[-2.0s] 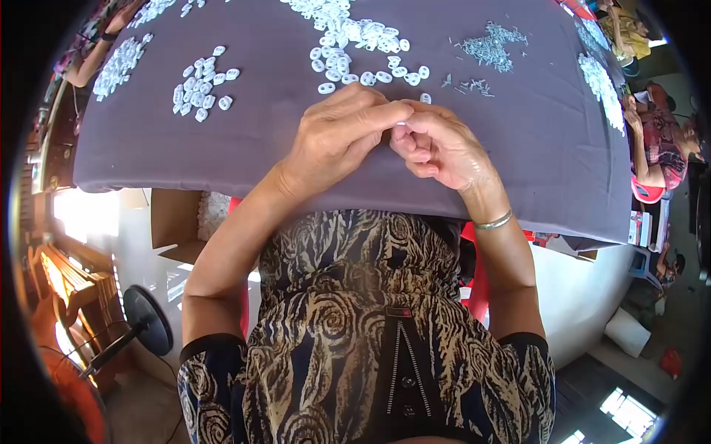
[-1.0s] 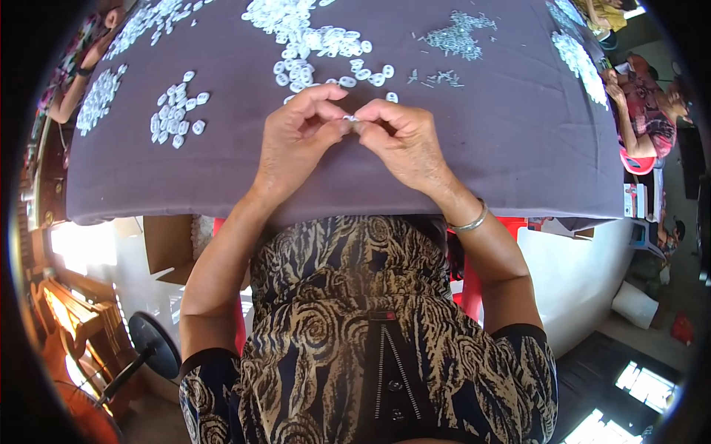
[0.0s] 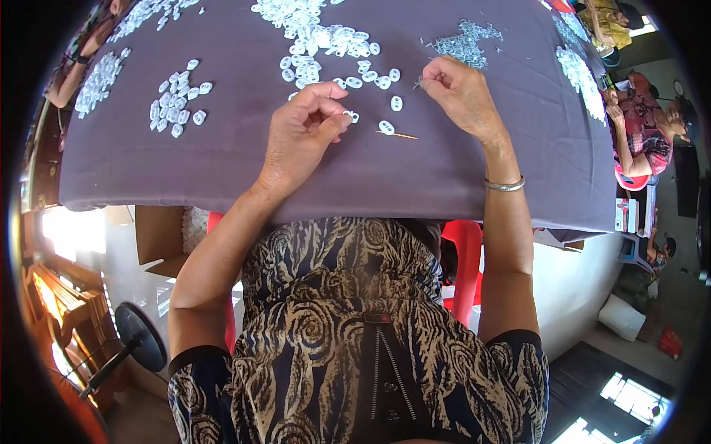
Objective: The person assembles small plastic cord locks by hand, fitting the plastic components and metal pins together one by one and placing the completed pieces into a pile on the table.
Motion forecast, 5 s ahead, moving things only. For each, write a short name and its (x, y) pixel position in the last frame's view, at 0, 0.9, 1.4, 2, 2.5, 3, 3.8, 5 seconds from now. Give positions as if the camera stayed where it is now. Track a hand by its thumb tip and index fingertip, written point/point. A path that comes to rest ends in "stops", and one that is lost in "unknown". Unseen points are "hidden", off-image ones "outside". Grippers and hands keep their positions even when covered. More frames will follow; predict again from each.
white plastic cord lock plunger: (352, 117) (357, 115) (357, 117) (356, 119) (355, 115) (356, 117) (320, 84) (349, 106)
small metal spring pin: (419, 83) (379, 81) (358, 104) (356, 109) (355, 104) hidden hidden (344, 97)
left hand: (346, 116)/(344, 96) (352, 117)/(352, 96) (351, 120)/(350, 90) (351, 120)/(342, 90) (349, 117)/(334, 90) (350, 117)/(339, 93) (313, 86)/(296, 68) (343, 108)/(331, 87)
right hand: (426, 82)/(432, 83) (392, 83)/(386, 73) (367, 100)/(357, 89) (363, 106)/(356, 96) (360, 101)/(355, 95) (381, 90)/(367, 87) (346, 114)/(349, 108) (345, 91)/(342, 92)

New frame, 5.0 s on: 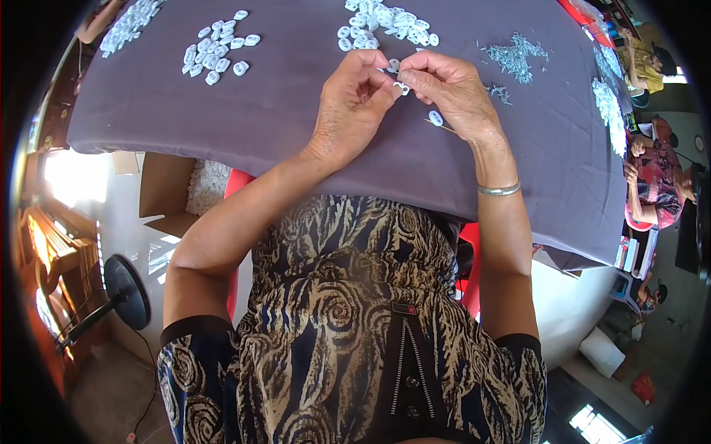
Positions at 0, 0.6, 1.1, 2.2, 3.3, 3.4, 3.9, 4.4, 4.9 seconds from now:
white oval cord lock shell: (435, 118) (435, 118) (435, 118) (435, 118) (435, 79) (418, 65) (404, 68) (401, 73) (397, 79)
right hand: (402, 73)/(398, 74) (397, 75)/(401, 80) (399, 78)/(407, 85) (456, 111)/(455, 106) (437, 84)/(438, 86) (426, 63)/(422, 64) (413, 63)/(406, 61) (411, 69)/(404, 64) (406, 77)/(401, 71)

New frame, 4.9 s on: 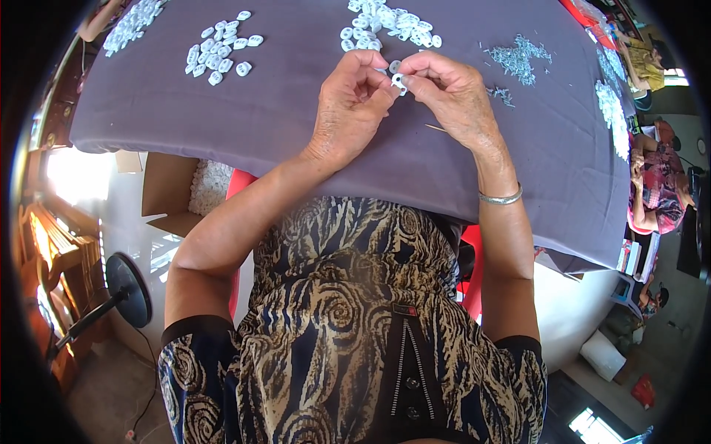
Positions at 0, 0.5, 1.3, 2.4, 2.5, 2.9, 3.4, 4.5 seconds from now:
white oval cord lock shell: (399, 81) (405, 81) (399, 89) (320, 55) (286, 47) (265, 50) (239, 55) (239, 55)
white plastic cord lock plunger: hidden hidden hidden hidden hidden hidden (437, 52) (395, 78)
left hand: (394, 89)/(387, 67) (398, 87)/(391, 68) (391, 79)/(390, 67) (310, 50)/(317, 44) (276, 44)/(281, 40) (301, 38)/(300, 22) (331, 40)/(333, 49) (393, 83)/(393, 50)
right hand: (409, 79)/(403, 72) (405, 100)/(404, 79) (391, 101)/(394, 75) (442, 64)/(451, 66) (472, 61)/(476, 65) (467, 70)/(465, 68) (442, 56)/(445, 54) (402, 75)/(400, 71)

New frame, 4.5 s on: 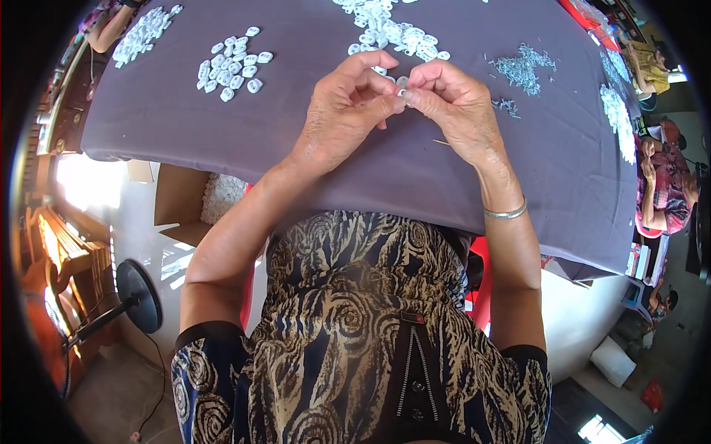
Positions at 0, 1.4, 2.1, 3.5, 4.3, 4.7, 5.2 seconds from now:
white plastic cord lock plunger: (401, 94) (391, 94) (380, 97) (407, 113) (409, 118) (400, 107) (389, 96)
small metal spring pin: hidden hidden (463, 97) (407, 103) (404, 109) (401, 98) (405, 100)
left hand: (399, 99)/(399, 67) (386, 94)/(386, 66) (379, 94)/(378, 70) (402, 112)/(402, 84) (401, 115)/(402, 96) (395, 109)/(392, 86) (385, 96)/(380, 74)
right hand: (408, 92)/(406, 88) (441, 80)/(439, 83) (469, 97)/(473, 95) (414, 98)/(413, 103) (411, 105)/(416, 107) (477, 75)/(472, 74) (440, 107)/(445, 101)

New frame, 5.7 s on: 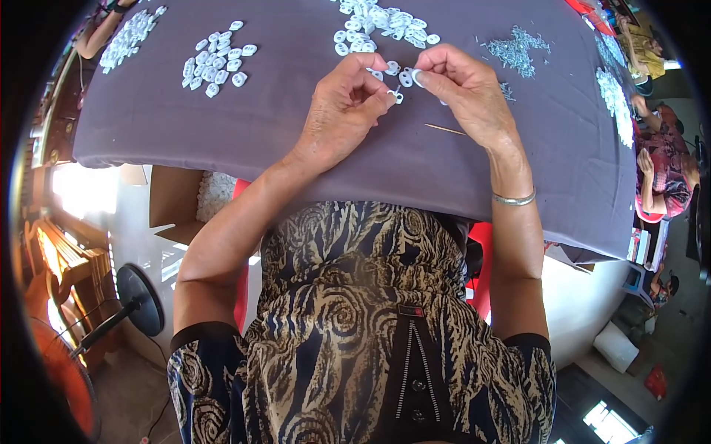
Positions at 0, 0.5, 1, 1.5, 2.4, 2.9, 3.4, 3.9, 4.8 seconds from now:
white oval cord lock shell: (418, 78) (406, 85) (405, 87) (394, 91) (395, 92) hidden hidden hidden hidden
left hand: (391, 97)/(386, 70) (395, 103)/(390, 73) (397, 104)/(394, 74) (394, 100)/(388, 72) (390, 88)/(389, 71) (387, 100)/(394, 75) (386, 95)/(396, 64) (261, 48)/(262, 36) (364, 59)/(355, 95)
right hand: (421, 81)/(421, 79) (410, 81)/(406, 79) (409, 83)/(406, 80) (398, 88)/(396, 87) (391, 108)/(389, 79) (381, 115)/(401, 106) (375, 110)/(397, 105) (447, 61)/(449, 65) (418, 80)/(419, 72)

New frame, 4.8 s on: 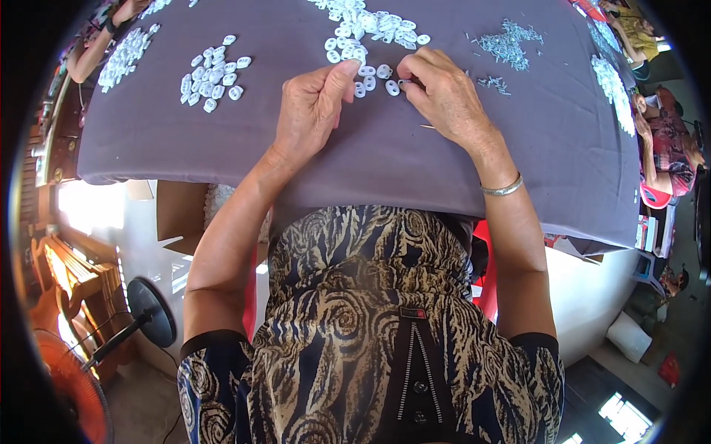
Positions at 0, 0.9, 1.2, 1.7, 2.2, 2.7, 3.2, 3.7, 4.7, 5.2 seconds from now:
white plastic cord lock plunger: (403, 83) (385, 93) (386, 95) (368, 87) (367, 87) (367, 88) (372, 89) (392, 104) (387, 107) (383, 101)
small metal spring pin: hidden hidden hidden hidden (459, 81) (457, 79) (464, 57) (389, 92) (383, 97) (380, 93)
left hand: (354, 65)/(349, 101) (379, 100)/(380, 66) (379, 98)/(379, 68) (363, 92)/(362, 63) (360, 90)/(358, 67) (361, 90)/(359, 70) (364, 91)/(362, 70) (386, 105)/(383, 75) (384, 103)/(378, 78) (383, 103)/(375, 81)
right hand: (411, 82)/(412, 73) (396, 92)/(389, 79) (397, 94)/(391, 70) (459, 61)/(460, 58) (464, 79)/(468, 76) (464, 73)/(466, 69) (469, 55)/(467, 59) (399, 85)/(392, 83) (388, 93)/(391, 97) (390, 88)/(393, 92)

